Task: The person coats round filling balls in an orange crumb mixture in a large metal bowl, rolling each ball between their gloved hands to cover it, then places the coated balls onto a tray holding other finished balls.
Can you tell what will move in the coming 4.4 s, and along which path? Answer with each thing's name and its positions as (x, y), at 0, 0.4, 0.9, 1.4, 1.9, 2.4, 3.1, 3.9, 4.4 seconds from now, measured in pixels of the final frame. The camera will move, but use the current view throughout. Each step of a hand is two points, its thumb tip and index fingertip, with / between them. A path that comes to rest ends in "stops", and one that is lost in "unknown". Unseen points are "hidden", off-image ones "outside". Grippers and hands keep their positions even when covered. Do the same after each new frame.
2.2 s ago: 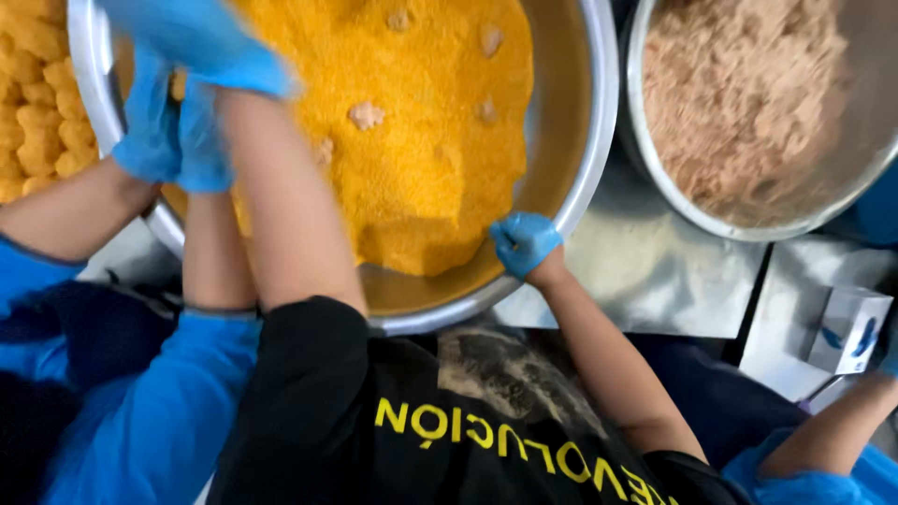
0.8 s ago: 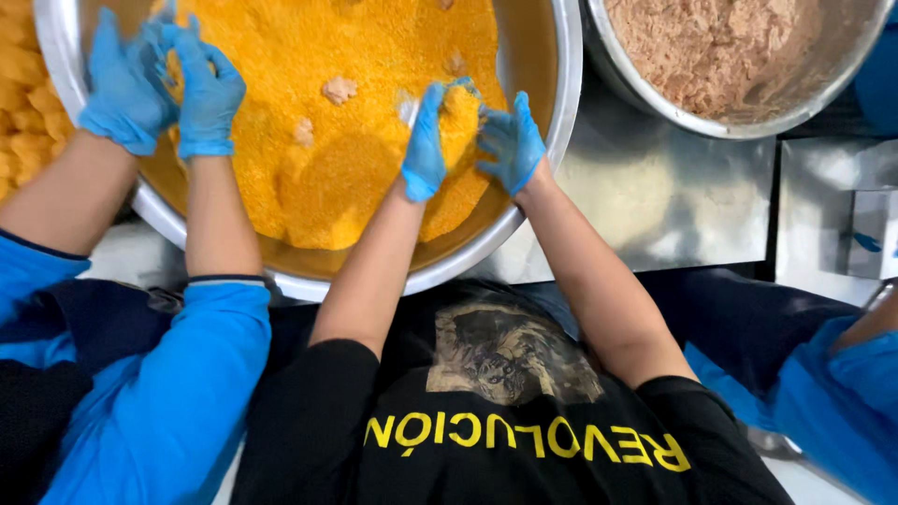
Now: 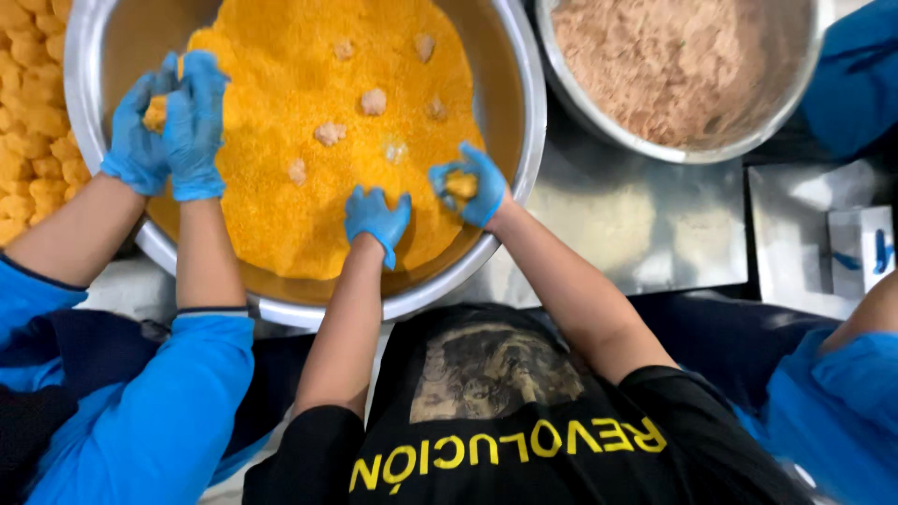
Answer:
round crumb-coated filling ball: (460, 184) (451, 177) (469, 165) (475, 179) (458, 175) (475, 166) (480, 168) stops
left hand: (406, 197)/(382, 189) (409, 204)/(384, 181) (400, 191)/(388, 179) (411, 204)/(388, 180) (414, 209)/(388, 182) (422, 220)/(390, 189) (433, 223)/(403, 195) stops
right hand: (462, 145)/(438, 169) (459, 135)/(433, 157) (477, 128)/(442, 143) (485, 130)/(448, 144) (473, 137)/(440, 150) (487, 135)/(457, 148) (491, 134)/(465, 146) (495, 135)/(466, 151) (498, 134)/(465, 145)

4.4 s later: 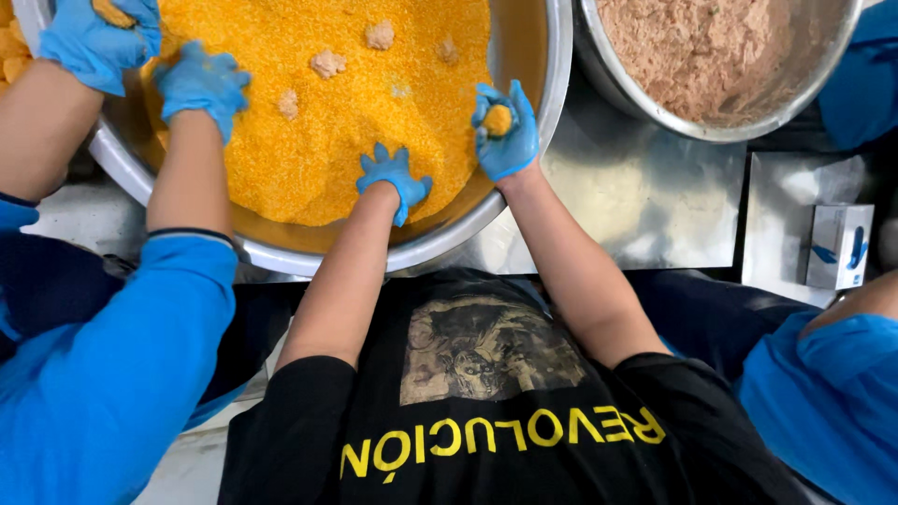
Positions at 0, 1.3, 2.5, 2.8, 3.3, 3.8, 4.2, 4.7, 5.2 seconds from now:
round crumb-coated filling ball: (497, 121) (487, 105) (489, 111) (486, 117) (478, 121) (473, 116) (479, 116) (481, 125) (483, 117)
left hand: (431, 183)/(402, 148) (427, 165)/(404, 148) (440, 156)/(425, 140) (437, 155)/(424, 142) (435, 157)/(421, 143) stops
right hand: (513, 83)/(476, 91) (484, 73)/(468, 72) (504, 72)/(477, 89) (497, 73)/(476, 88) (485, 83)/(470, 92) (494, 80)/(466, 86) (497, 81)/(460, 93) (495, 83)/(470, 93) (497, 84)/(479, 95)

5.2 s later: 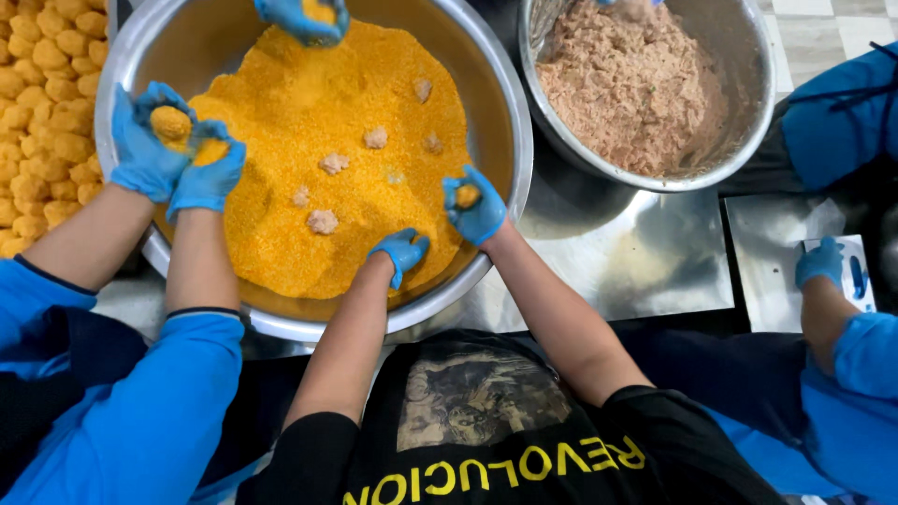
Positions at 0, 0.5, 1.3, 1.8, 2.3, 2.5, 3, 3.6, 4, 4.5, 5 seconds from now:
round crumb-coated filling ball: (467, 196) (479, 211) (469, 219) (466, 214) hidden hidden hidden (419, 163) hidden hidden hidden
left hand: (431, 238)/(416, 228) (419, 241)/(406, 242) (406, 226)/(383, 231) (411, 223)/(385, 230) (388, 189)/(366, 202) (382, 184)/(385, 199) (373, 186)/(417, 198) (390, 187)/(424, 186) (396, 184)/(418, 190) (374, 180)/(397, 184) (364, 193)/(351, 208)
right hand: (476, 169)/(462, 179) (479, 176)/(468, 191) (468, 181)/(469, 203) (473, 177)/(458, 198) (437, 158)/(430, 187) (419, 169)/(430, 194) (407, 193)/(397, 206) (411, 128)/(407, 155) (419, 144)/(410, 163) (396, 278)/(399, 249) (402, 168)/(397, 184)

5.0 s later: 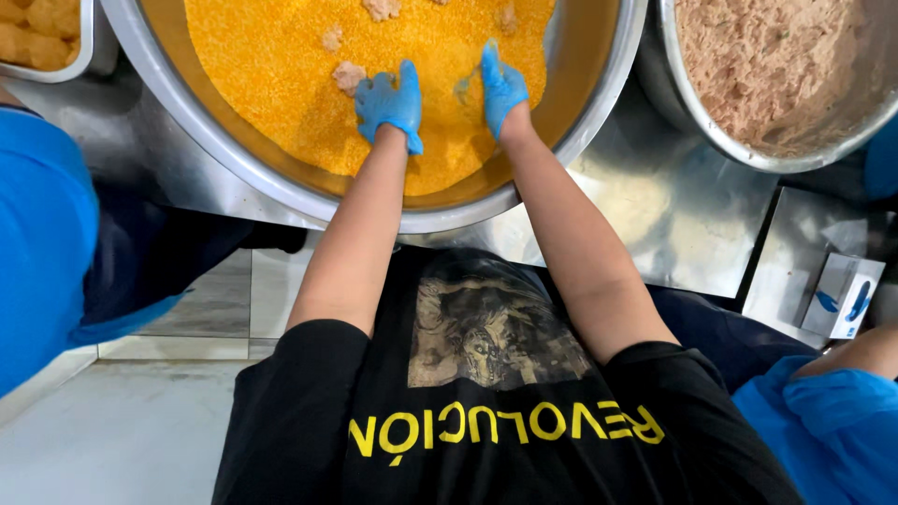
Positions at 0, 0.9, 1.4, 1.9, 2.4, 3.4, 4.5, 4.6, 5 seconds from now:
left hand: (414, 52)/(389, 68) (436, 42)/(470, 51) (442, 74)/(432, 88) (435, 62)/(438, 80) (426, 53)/(428, 85) (429, 56)/(453, 74) (448, 75)/(428, 102) (443, 63)/(430, 94) (413, 35)/(444, 70)
right hand: (471, 33)/(457, 52) (461, 48)/(433, 58) (464, 54)/(459, 83) (442, 70)/(426, 99) (467, 48)/(445, 78) (483, 52)/(449, 64) (428, 162)/(439, 148) (438, 143)/(438, 136) (583, 27)/(550, 38)

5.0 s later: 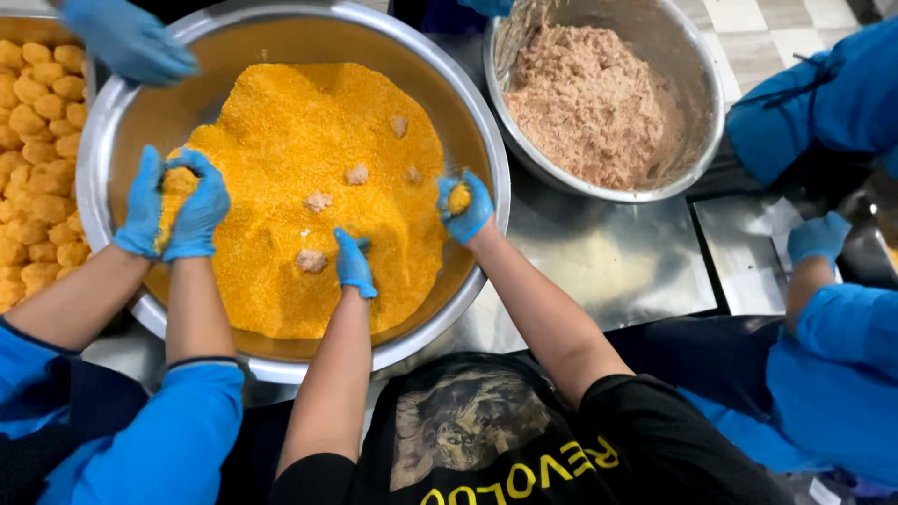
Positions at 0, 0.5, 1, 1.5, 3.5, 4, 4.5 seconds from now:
round crumb-coated filling ball: (459, 199) (450, 213) (444, 212) (440, 215) hidden hidden hidden
left hand: (334, 215)/(370, 228) (333, 215)/(373, 228) (346, 218)/(371, 236) (354, 221)/(376, 241) unknown
right hand: (450, 166)/(431, 181) (443, 176)/(428, 190) (434, 186)/(421, 194) (440, 186)/(430, 198) (429, 230)/(426, 245) (419, 233)/(416, 249) (421, 243)/(420, 260)

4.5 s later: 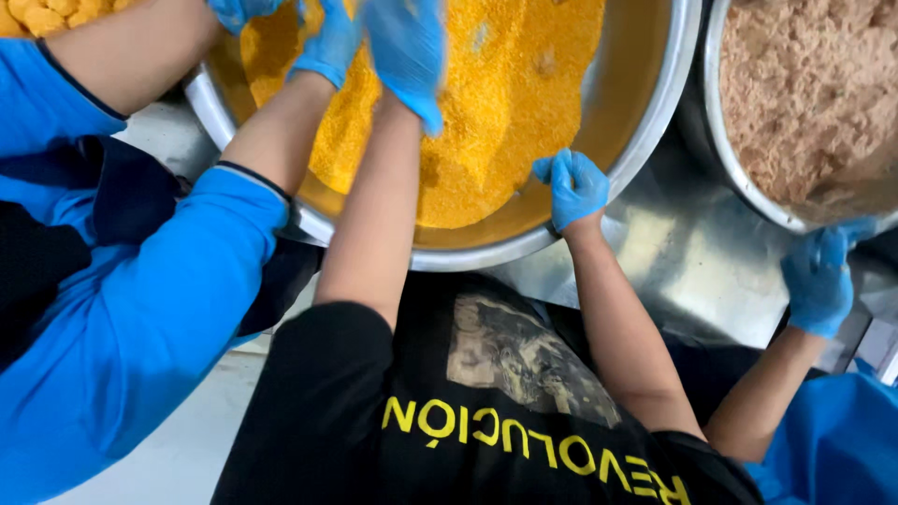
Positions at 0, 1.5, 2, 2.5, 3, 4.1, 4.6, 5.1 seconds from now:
lumpy filling ball: hidden hidden hidden (540, 144) (562, 146) (564, 131) (595, 121) (603, 130)
right hand: (556, 157)/(545, 172) (547, 156)/(546, 177) (547, 157)/(548, 179) (571, 129)/(565, 113) (578, 110)/(560, 131) (589, 94)/(552, 105) (615, 82)/(586, 96) (629, 90)/(593, 106)

